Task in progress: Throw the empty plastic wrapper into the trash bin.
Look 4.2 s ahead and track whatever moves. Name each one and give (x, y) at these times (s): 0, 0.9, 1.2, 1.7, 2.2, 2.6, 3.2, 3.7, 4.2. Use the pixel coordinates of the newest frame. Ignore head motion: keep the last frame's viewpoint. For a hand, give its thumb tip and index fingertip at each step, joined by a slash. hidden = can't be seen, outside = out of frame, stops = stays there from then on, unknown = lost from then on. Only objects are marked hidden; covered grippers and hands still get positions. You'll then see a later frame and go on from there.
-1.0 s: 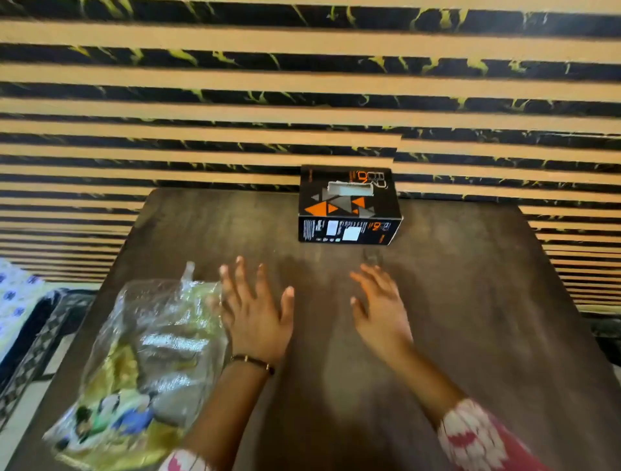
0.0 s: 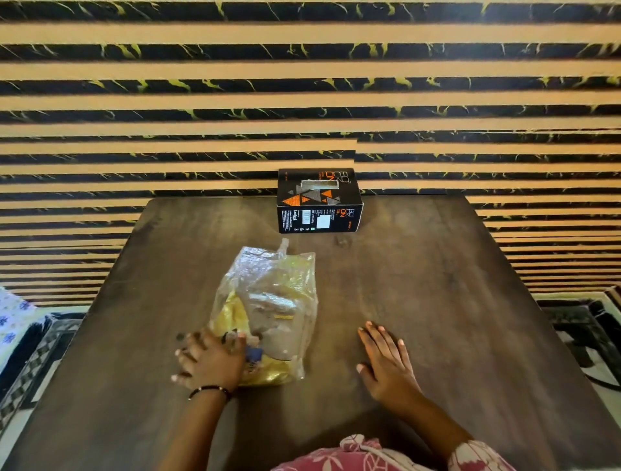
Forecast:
clear and gold plastic wrapper: (264, 316) (341, 321) (344, 322) (355, 346) (510, 372) outside outside outside outside
left hand: (241, 328)/(207, 330) (318, 357)/(318, 359) (345, 353)/(339, 341) (359, 364)/(362, 352) (479, 389)/(481, 354) outside outside outside outside
right hand: (358, 361)/(361, 323) (343, 359)/(334, 350) (341, 362)/(344, 331) (361, 368)/(355, 322) (483, 390)/(475, 361) outside outside outside outside

